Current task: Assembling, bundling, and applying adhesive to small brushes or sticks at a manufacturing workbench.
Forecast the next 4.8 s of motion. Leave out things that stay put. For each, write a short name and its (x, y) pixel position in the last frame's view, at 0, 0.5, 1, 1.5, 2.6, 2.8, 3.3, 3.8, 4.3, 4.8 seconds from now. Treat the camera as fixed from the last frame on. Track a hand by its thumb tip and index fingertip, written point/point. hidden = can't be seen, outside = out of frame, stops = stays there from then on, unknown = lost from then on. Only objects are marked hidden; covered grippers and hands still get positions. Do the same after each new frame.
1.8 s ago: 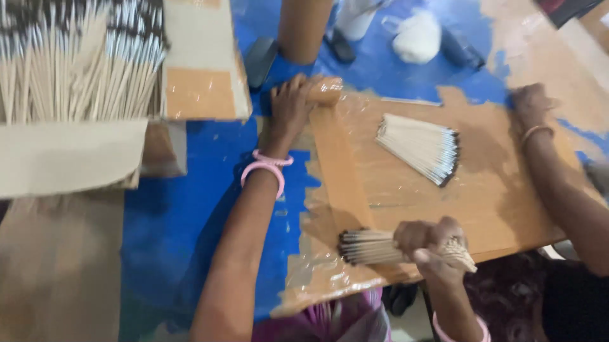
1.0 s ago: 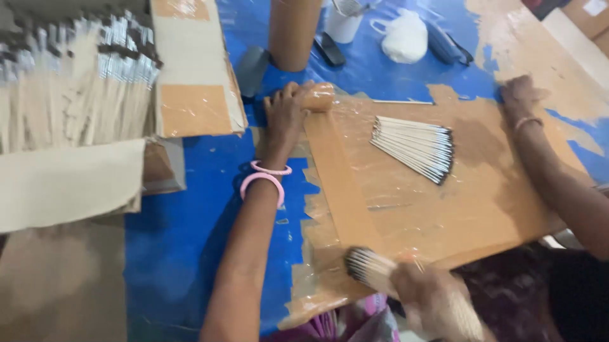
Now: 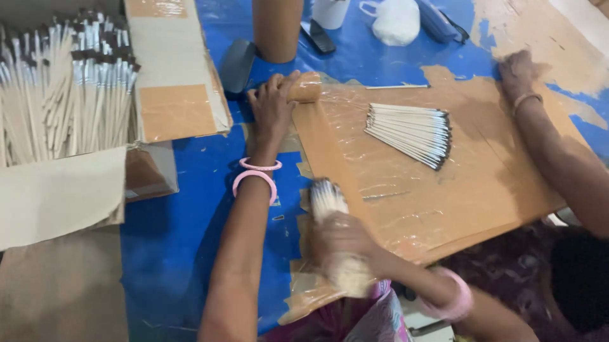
bundle of wooden paintbrushes: (339, 236) (324, 252) (432, 217) (397, 245) (413, 251) (369, 157) (363, 213) (370, 182) (345, 175) (372, 191)
right hand: (337, 239)/(330, 233) (334, 283)/(315, 259) (401, 223)/(414, 219) (396, 243)/(393, 226) (418, 253)/(423, 249) (351, 147)/(352, 146) (352, 200)/(355, 180) (355, 173)/(363, 162) (331, 160)/(342, 150) (365, 175)/(369, 168)

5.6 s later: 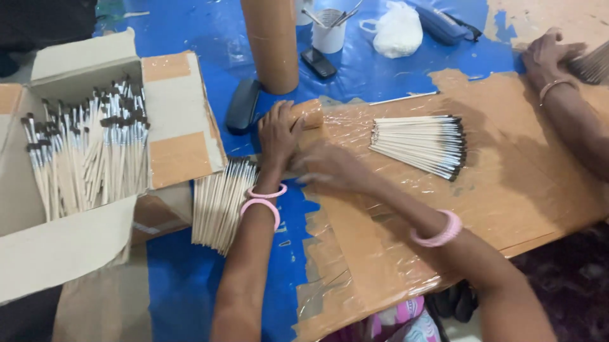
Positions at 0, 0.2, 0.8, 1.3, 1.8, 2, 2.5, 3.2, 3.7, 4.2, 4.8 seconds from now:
bundle of wooden paintbrushes: (421, 143) (421, 143) (421, 143) (421, 143) (421, 143) (421, 143) (421, 143) (421, 143) (421, 143) (430, 154) (356, 192)
roll of brown packing tape: (301, 116) (301, 117) (330, 167) (359, 218) (367, 229) (360, 222) (320, 118) (313, 118) (310, 123) (311, 117) (306, 125)
left hand: (303, 118)/(291, 101) (303, 119)/(289, 102) (335, 179)/(315, 151) (367, 240)/(349, 202) (380, 254)/(376, 213) (364, 238)/(372, 204) (327, 133)/(329, 102) (322, 133)/(319, 101) (319, 138)/(315, 108) (318, 135)/(315, 104) (313, 139)/(306, 109)
right hand: (302, 186)/(293, 168) (361, 151)/(358, 132) (360, 175)/(354, 166) (375, 231)/(378, 217) (376, 276)/(377, 267) (398, 208)/(399, 196) (536, 46)/(539, 38) (525, 52)/(530, 48) (387, 148)/(388, 132) (393, 163)/(390, 140) (346, 181)/(352, 166)

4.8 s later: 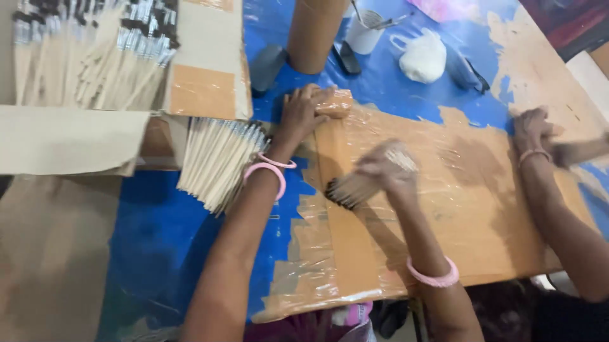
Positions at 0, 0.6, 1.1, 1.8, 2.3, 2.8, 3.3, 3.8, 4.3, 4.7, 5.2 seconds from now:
bundle of wooden paintbrushes: (371, 178) (353, 116) (405, 271) (360, 227) (442, 228) (424, 259) (372, 157) (365, 222) (389, 215) (347, 110) (398, 211)
left hand: (329, 119)/(336, 86) (326, 106)/(337, 82) (329, 113)/(337, 81) (330, 111)/(334, 80) (331, 117)/(335, 84) (325, 113)/(329, 81) (321, 113)/(323, 81) (324, 112)/(328, 83) (323, 111)/(328, 79) (326, 105)/(333, 75) (320, 107)/(324, 76)
right hand: (365, 165)/(375, 152) (357, 84)/(365, 87) (416, 279)/(434, 277) (356, 201)/(361, 193) (406, 233)/(420, 233) (396, 257)/(408, 248) (368, 145)/(379, 139) (370, 210)/(375, 201) (404, 191)/(390, 193) (346, 86)/(354, 85) (398, 206)/(395, 199)

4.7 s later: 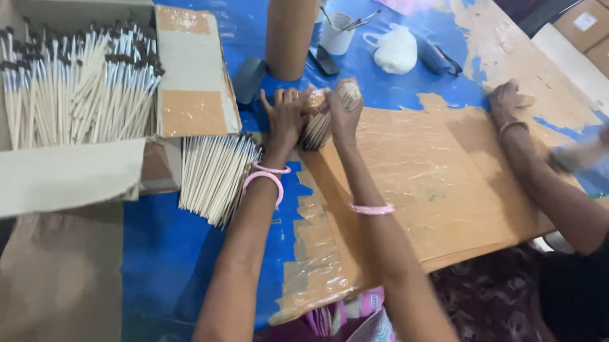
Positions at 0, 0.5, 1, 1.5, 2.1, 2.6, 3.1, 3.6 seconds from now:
bundle of wooden paintbrushes: (330, 116) (396, 202) (388, 182) (382, 185) (475, 248) (427, 227) (375, 165) (366, 212)
right hand: (325, 94)/(332, 92) (394, 198)/(390, 191) (393, 174)/(391, 180) (380, 170)/(376, 169) (410, 255)/(411, 240) (404, 231)/(411, 221) (372, 154)/(372, 148) (367, 173)/(369, 174)

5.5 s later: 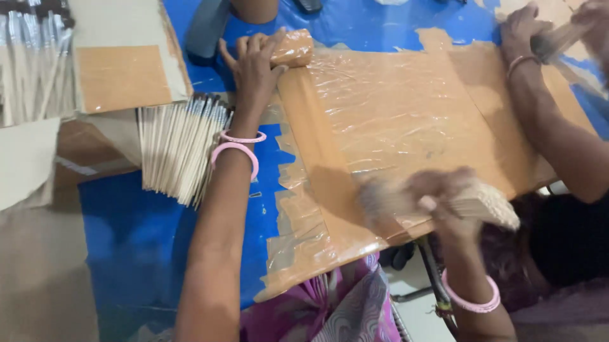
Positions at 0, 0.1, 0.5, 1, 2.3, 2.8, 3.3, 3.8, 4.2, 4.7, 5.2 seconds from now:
bundle of wooden paintbrushes: (181, 149) (181, 149) (181, 149) (181, 149) (181, 149) (181, 149) (181, 149) (181, 149) (181, 149) (203, 128) (208, 121)
bundle of wooden paintbrushes: (438, 201) (393, 223) (306, 109) (384, 265) (390, 235) (300, 68) (401, 233) (430, 86) (407, 83) (407, 83) hidden
roll of brown packing tape: (288, 49) (287, 59) (283, 56) (287, 54) (282, 54) (274, 53) (280, 49) (295, 52) (295, 59) (314, 49) (314, 49)
left hand: (284, 74)/(281, 35) (285, 77)/(282, 39) (280, 71)/(274, 39) (282, 66)/(278, 28) (281, 69)/(274, 31) (277, 68)/(272, 34) (278, 73)/(274, 33) (280, 76)/(276, 36) (273, 67)/(264, 34) (200, 76)/(151, 50) (212, 149)/(160, 93)
right hand: (407, 198)/(412, 185) (371, 227)/(379, 215) (301, 62)/(308, 58) (391, 251)/(382, 245) (391, 228)/(388, 230) (290, 30)/(301, 30) (383, 245)/(394, 231) (369, 83)/(385, 60) (338, 96)/(341, 78) (342, 104)/(342, 100) (344, 98)/(342, 93)

